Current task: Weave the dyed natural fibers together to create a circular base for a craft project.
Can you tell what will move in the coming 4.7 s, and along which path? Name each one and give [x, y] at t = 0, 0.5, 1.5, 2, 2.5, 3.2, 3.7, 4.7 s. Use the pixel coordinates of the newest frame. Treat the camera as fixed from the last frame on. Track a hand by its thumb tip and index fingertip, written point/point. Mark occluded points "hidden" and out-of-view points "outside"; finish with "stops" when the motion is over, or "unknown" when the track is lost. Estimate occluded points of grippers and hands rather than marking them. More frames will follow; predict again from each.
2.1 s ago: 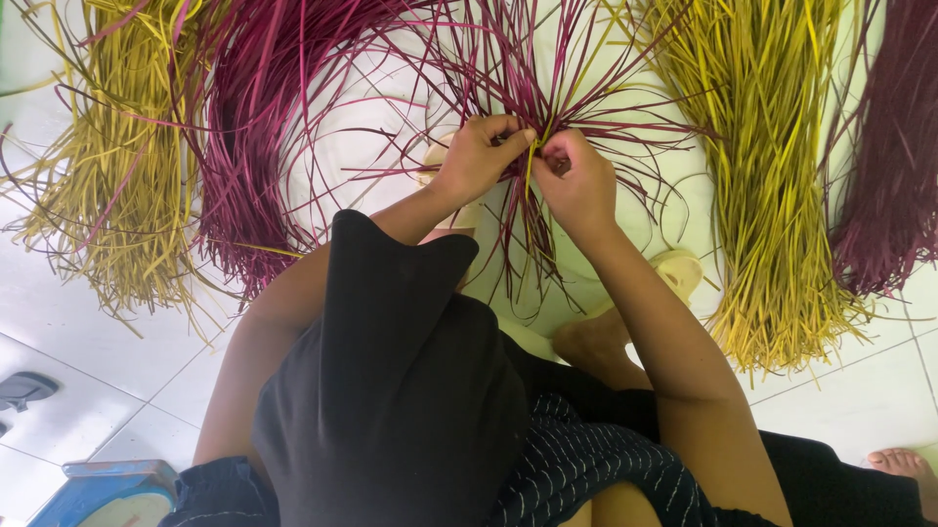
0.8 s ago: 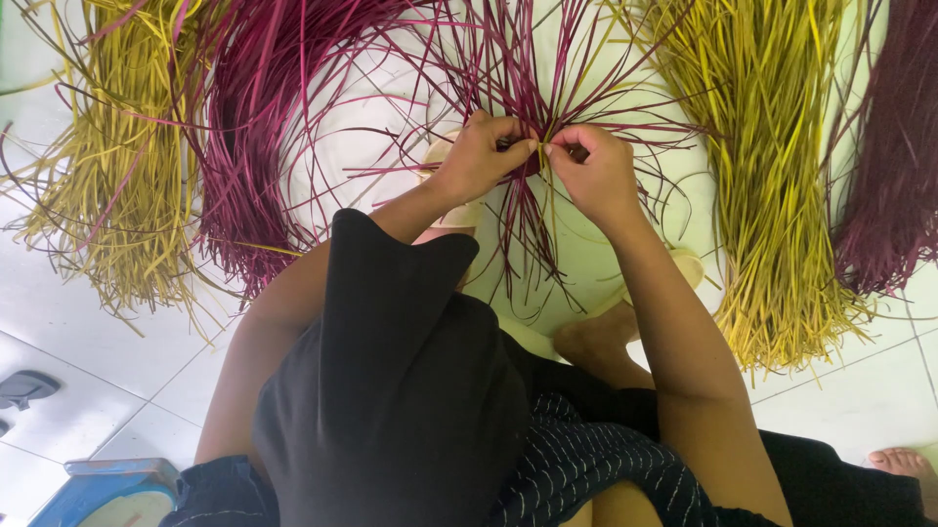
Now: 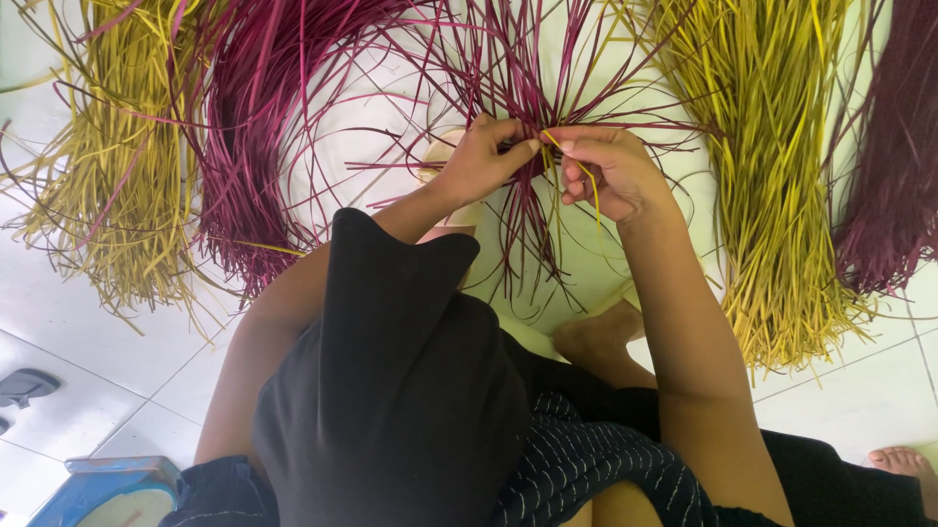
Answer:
yellow fiber strand: [566, 152] [567, 151] [545, 120] [537, 153] [535, 151] [554, 155] [554, 155] hidden
yellow fiber strand: hidden hidden hidden hidden hidden hidden [908, 138] [519, 128]
left hand: [537, 148]/[529, 150] [536, 148]/[532, 145] [524, 148]/[521, 142] [528, 141]/[511, 148] [524, 145]/[505, 155] [541, 140]/[516, 158] [541, 144]/[519, 160] [544, 130]/[551, 121]
right hand: [562, 147]/[552, 130] [569, 137]/[553, 128] [541, 141]/[550, 131] [500, 221]/[498, 209] [683, 160]/[674, 167] [866, 133]/[857, 155] [906, 148]/[908, 157] [570, 141]/[561, 140]

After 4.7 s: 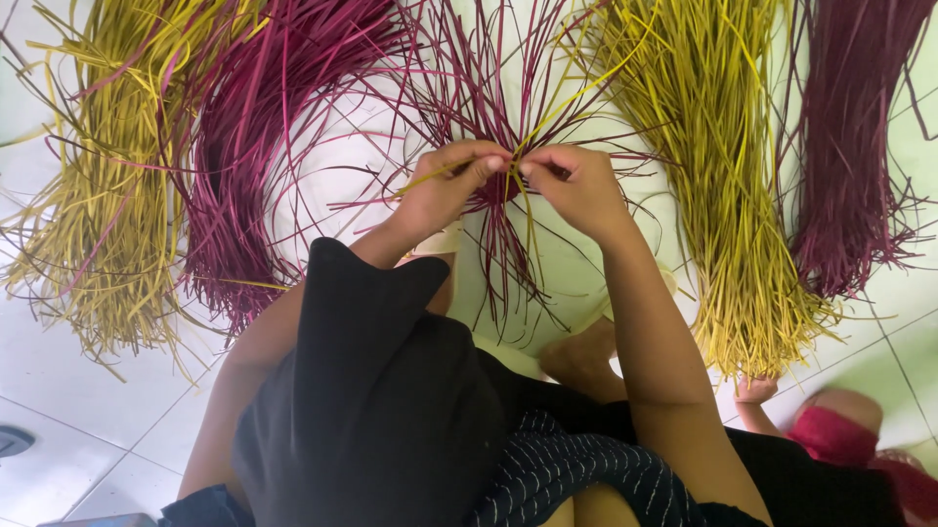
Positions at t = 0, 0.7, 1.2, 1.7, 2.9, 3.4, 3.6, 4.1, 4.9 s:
yellow fiber strand: [484, 158] [490, 159] [502, 167] [512, 170] [566, 156] [524, 163] [515, 167] stops
left hand: [505, 159]/[511, 151] [454, 144]/[453, 137] [484, 162]/[482, 151] [506, 173]/[502, 163] [495, 168]/[487, 175] [495, 170]/[488, 172] [499, 172]/[492, 166] stops
right hand: [531, 168]/[523, 167] [520, 176]/[517, 187] [523, 173]/[525, 169] [517, 174]/[523, 169] [677, 129]/[669, 128] [541, 152]/[547, 145] [529, 164]/[536, 163] [502, 192]/[514, 193] [504, 189]/[507, 185]

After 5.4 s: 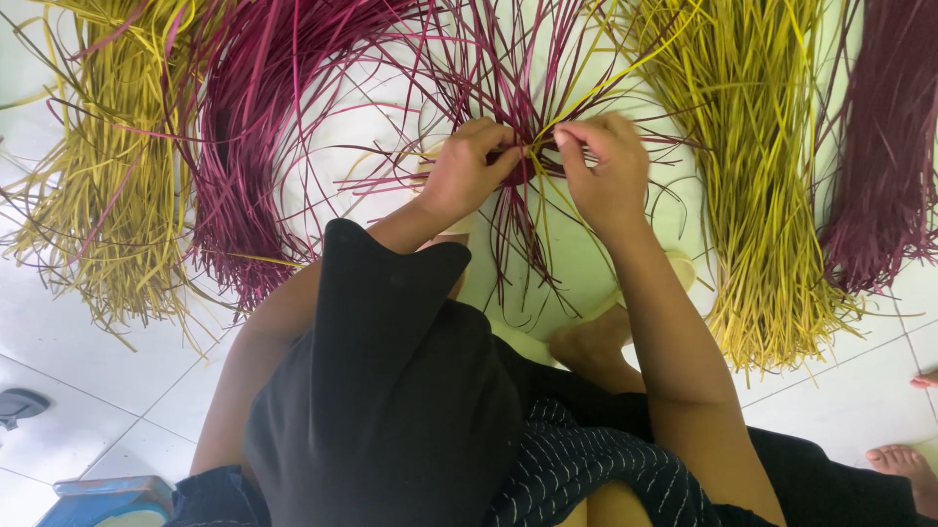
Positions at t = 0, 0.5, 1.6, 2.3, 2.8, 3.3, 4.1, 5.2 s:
yellow fiber strand: [539, 142] [527, 150] [529, 170] [525, 166] [525, 162] [528, 156] stops
left hand: [522, 153]/[516, 149] [513, 144]/[504, 147] [521, 151]/[509, 153] [520, 152]/[497, 159] [517, 149]/[497, 157] [518, 145]/[502, 147] [520, 150]/[505, 155] [522, 156]/[508, 160]
right hand: [558, 137]/[554, 134] [511, 187]/[515, 189] [550, 150]/[544, 151] [544, 161]/[528, 159] [543, 159]/[530, 162] [522, 176]/[526, 181] [547, 164]/[534, 160] [534, 152]/[544, 152]

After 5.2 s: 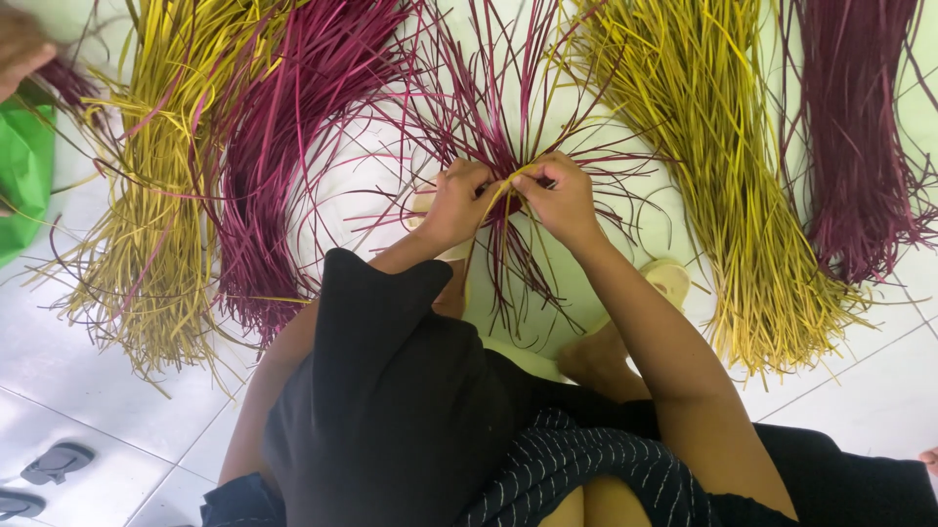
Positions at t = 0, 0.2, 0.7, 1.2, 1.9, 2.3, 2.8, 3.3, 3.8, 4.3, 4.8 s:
left hand: [503, 186]/[490, 191] [505, 190]/[494, 193] [503, 182]/[489, 188] [497, 178]/[494, 177] [500, 194]/[497, 192] [504, 195]/[497, 193] [504, 192]/[515, 194] [503, 186]/[505, 183] stops
right hand: [513, 181]/[522, 181] [513, 181]/[521, 178] [507, 188]/[509, 179] [509, 188]/[511, 180] [514, 190]/[514, 186] [512, 185]/[517, 185] [518, 179]/[521, 181] [515, 182]/[521, 182] [513, 182]/[520, 182] [518, 199]/[526, 169] [512, 184]/[516, 180]

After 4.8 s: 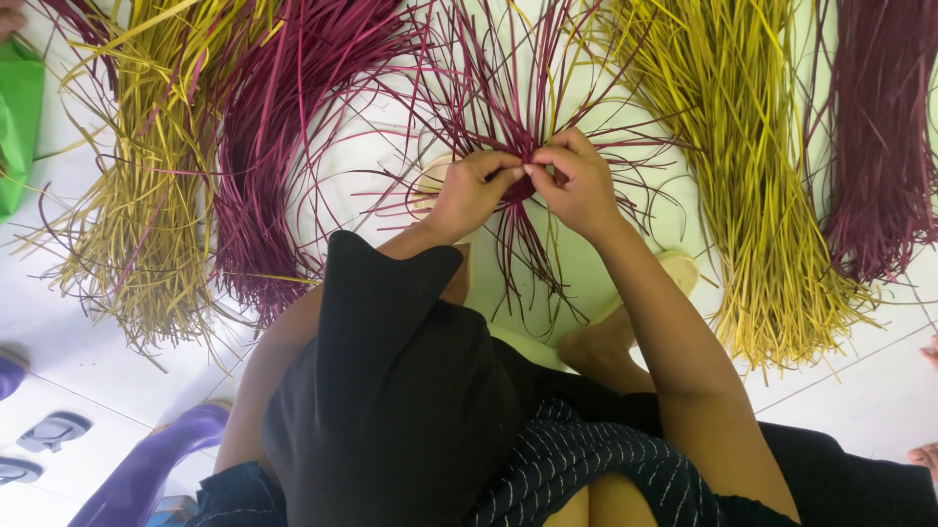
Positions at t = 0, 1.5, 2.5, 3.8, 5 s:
yellow fiber strand: [528, 167] [518, 169] [529, 180] [533, 197] [508, 201]
right hand: [527, 167]/[531, 162] [527, 186]/[518, 184] [537, 180]/[543, 193] [528, 210]/[531, 213] [501, 204]/[509, 212]

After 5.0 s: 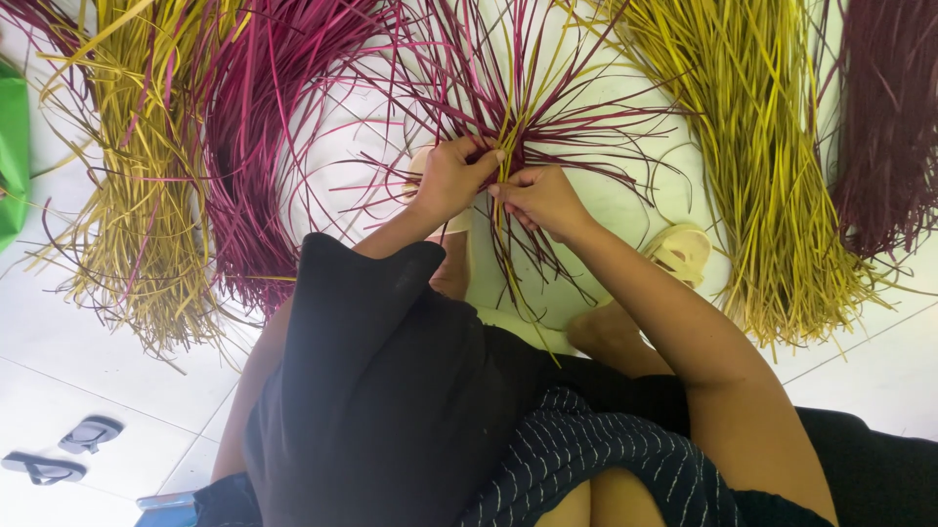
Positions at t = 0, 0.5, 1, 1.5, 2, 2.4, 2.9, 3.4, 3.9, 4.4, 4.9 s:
magenta woven fiber base: [504, 155] [505, 160] [518, 164] [533, 179] [532, 179] [531, 172] [531, 172] [536, 169] [539, 172] [532, 182] [527, 176]
yellow fiber strand: hidden hidden hidden hidden [820, 124] [730, 133] [518, 148] [525, 100] [526, 104] [533, 189] [520, 162]
left hand: [502, 159]/[500, 150] [496, 160]/[492, 156] [501, 155]/[463, 188] [513, 177]/[502, 183] [494, 167]/[486, 156] [516, 211]/[509, 186] [470, 167]/[479, 142] [513, 176]/[507, 160] [519, 183]/[520, 161] [540, 231]/[553, 229] [495, 158]/[496, 146]
right hand: [493, 191]/[501, 199] [516, 216]/[527, 212] [521, 515]/[554, 501] outside [822, 123]/[828, 116] [736, 136]/[735, 126] [554, 162]/[547, 157] [567, 137]/[563, 128] [572, 134]/[570, 125] [540, 191]/[539, 186] [540, 173]/[545, 169]

